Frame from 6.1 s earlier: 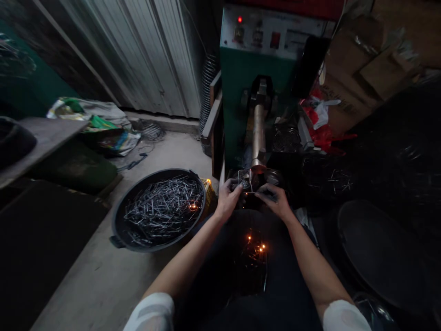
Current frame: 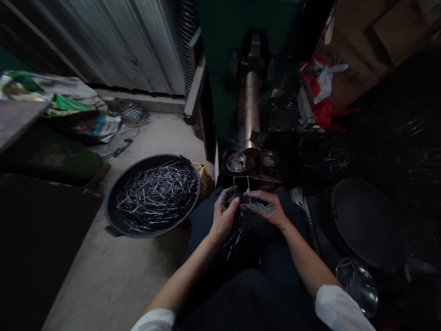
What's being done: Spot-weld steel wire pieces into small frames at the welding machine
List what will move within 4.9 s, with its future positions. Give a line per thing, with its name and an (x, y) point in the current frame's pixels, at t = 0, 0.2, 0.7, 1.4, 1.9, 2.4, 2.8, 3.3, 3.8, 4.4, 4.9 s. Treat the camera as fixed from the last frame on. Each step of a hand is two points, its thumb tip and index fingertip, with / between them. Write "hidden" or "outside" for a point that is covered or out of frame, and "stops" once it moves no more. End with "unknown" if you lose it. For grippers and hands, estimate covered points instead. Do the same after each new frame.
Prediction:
bent steel wire frame: (241, 189) (240, 186) (240, 183) (237, 163) (237, 157) hidden hidden hidden hidden hidden hidden
bent steel wire frame: hidden hidden hidden hidden hidden hidden hidden hidden hidden (222, 221) (244, 204)
bunch of short steel wires: (260, 206) (259, 203) (258, 199) (260, 174) (260, 170) (281, 215) (273, 222) (256, 226) (263, 226) (270, 218) (266, 219)
left hand: (240, 198)/(238, 189) (239, 195)/(236, 186) (238, 190)/(236, 182) (237, 166)/(234, 162) (237, 161)/(235, 156) (181, 194)/(168, 188) (239, 246)/(239, 246) (238, 240)/(242, 240) (241, 242)/(239, 242) (221, 223)/(223, 220) (244, 204)/(240, 203)
right hand: (249, 208)/(246, 196) (247, 205)/(245, 193) (247, 201)/(244, 189) (250, 174)/(250, 175) (250, 169)/(250, 168) (277, 221)/(278, 219) (272, 226)/(272, 225) (258, 234)/(255, 234) (257, 232)/(254, 236) (262, 224)/(268, 223) (253, 221)/(250, 206)

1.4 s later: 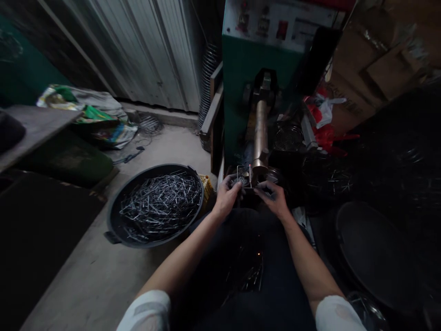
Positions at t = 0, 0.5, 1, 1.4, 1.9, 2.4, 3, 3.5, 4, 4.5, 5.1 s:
bent steel wire frame: hidden hidden hidden hidden hidden hidden (225, 235) (248, 218) (247, 214) (245, 210) (244, 201)
bunch of short steel wires: (265, 190) (265, 186) (284, 234) (275, 241) (259, 243) (266, 244) (273, 236) (269, 236) (268, 232) (265, 227) (263, 219)
left hand: (244, 180)/(241, 176) (244, 176)/(243, 171) (187, 204)/(176, 197) (239, 265)/(239, 265) (239, 257)/(244, 258) (242, 259)/(240, 260) (223, 236)/(226, 234) (248, 219)/(243, 217) (246, 216)/(243, 214) (245, 212)/(241, 209) (243, 204)/(240, 203)
right hand: (255, 189)/(256, 190) (255, 185)/(256, 184) (279, 240)/(281, 238) (275, 246)/(275, 244) (260, 252)/(258, 252) (259, 249)/(256, 254) (265, 242)/(270, 241) (256, 237)/(254, 222) (253, 233)/(251, 218) (251, 229)/(249, 215) (249, 220)/(247, 206)

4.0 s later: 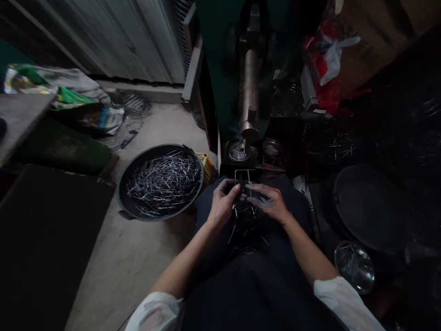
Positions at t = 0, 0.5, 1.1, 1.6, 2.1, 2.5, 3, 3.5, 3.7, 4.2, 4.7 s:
bent steel wire frame: (242, 184) (240, 181) (238, 172) (239, 167) (239, 167) (238, 146) (236, 142) hidden hidden hidden hidden
bunch of short steel wires: (263, 199) (261, 195) (258, 187) (257, 183) (258, 181) (259, 157) (261, 157) (278, 202) (276, 197) (279, 195) (280, 197)
left hand: (241, 186)/(239, 185) (239, 182)/(237, 181) (237, 174)/(235, 174) (237, 171)/(236, 171) (238, 168)/(236, 167) (238, 145)/(234, 148) (236, 142)/(234, 146) (181, 178)/(173, 176) (236, 209)/(237, 208) (240, 230)/(240, 228) (235, 240)/(235, 241)
right hand: (250, 200)/(246, 187) (247, 197)/(244, 185) (244, 190)/(242, 177) (245, 186)/(243, 173) (246, 182)/(245, 171) (250, 157)/(250, 159) (253, 159)/(254, 156) (274, 205)/(276, 205) (272, 202)/(275, 203) (275, 200)/(279, 198) (274, 200)/(278, 199)

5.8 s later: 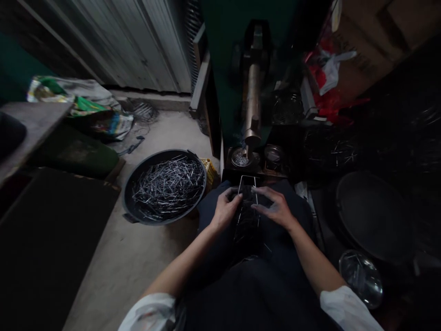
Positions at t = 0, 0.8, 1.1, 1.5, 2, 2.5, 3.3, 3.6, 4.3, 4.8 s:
bent steel wire frame: (247, 195) (242, 186) (242, 186) (242, 185) (242, 186) (242, 183) (242, 175) (242, 174) (239, 151) (232, 156)
bunch of short steel wires: (267, 204) (262, 196) (261, 195) (261, 196) (261, 196) (260, 193) (259, 186) (258, 184) (262, 160) (266, 169)
left hand: (244, 194)/(244, 192) (240, 189)/(237, 189) (240, 190)/(237, 191) (241, 190)/(238, 190) (241, 191)/(238, 190) (241, 187)/(238, 187) (240, 180)/(237, 180) (240, 179)/(238, 179) (241, 154)/(237, 156) (234, 161)/(230, 162)
right hand: (253, 208)/(252, 191) (248, 200)/(248, 179) (248, 199)/(247, 180) (247, 199)/(246, 180) (248, 199)/(246, 181) (248, 196)/(246, 178) (247, 190)/(245, 173) (247, 189)/(245, 172) (254, 159)/(253, 162) (266, 171)/(264, 161)

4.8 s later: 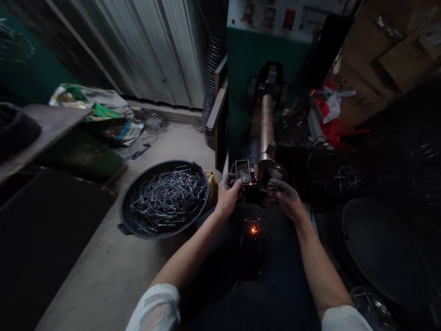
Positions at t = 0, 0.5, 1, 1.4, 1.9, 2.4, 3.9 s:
bent steel wire frame: hidden (251, 236) (253, 238) (252, 209) (254, 205) (254, 202) (251, 176)
bunch of short steel wires: (275, 188) (286, 210) (284, 210) (266, 222) (270, 218) (271, 215) (270, 190)
left hand: (244, 178)/(240, 179) (225, 204)/(222, 195) (243, 226)/(244, 231) (250, 210)/(246, 214) (252, 207)/(246, 211) (253, 206)/(247, 209) (251, 181)/(245, 184)
right hand: (274, 191)/(272, 180) (283, 212)/(288, 207) (282, 217)/(281, 212) (256, 224)/(254, 207) (259, 218)/(256, 201) (260, 216)/(257, 199) (260, 189)/(262, 192)

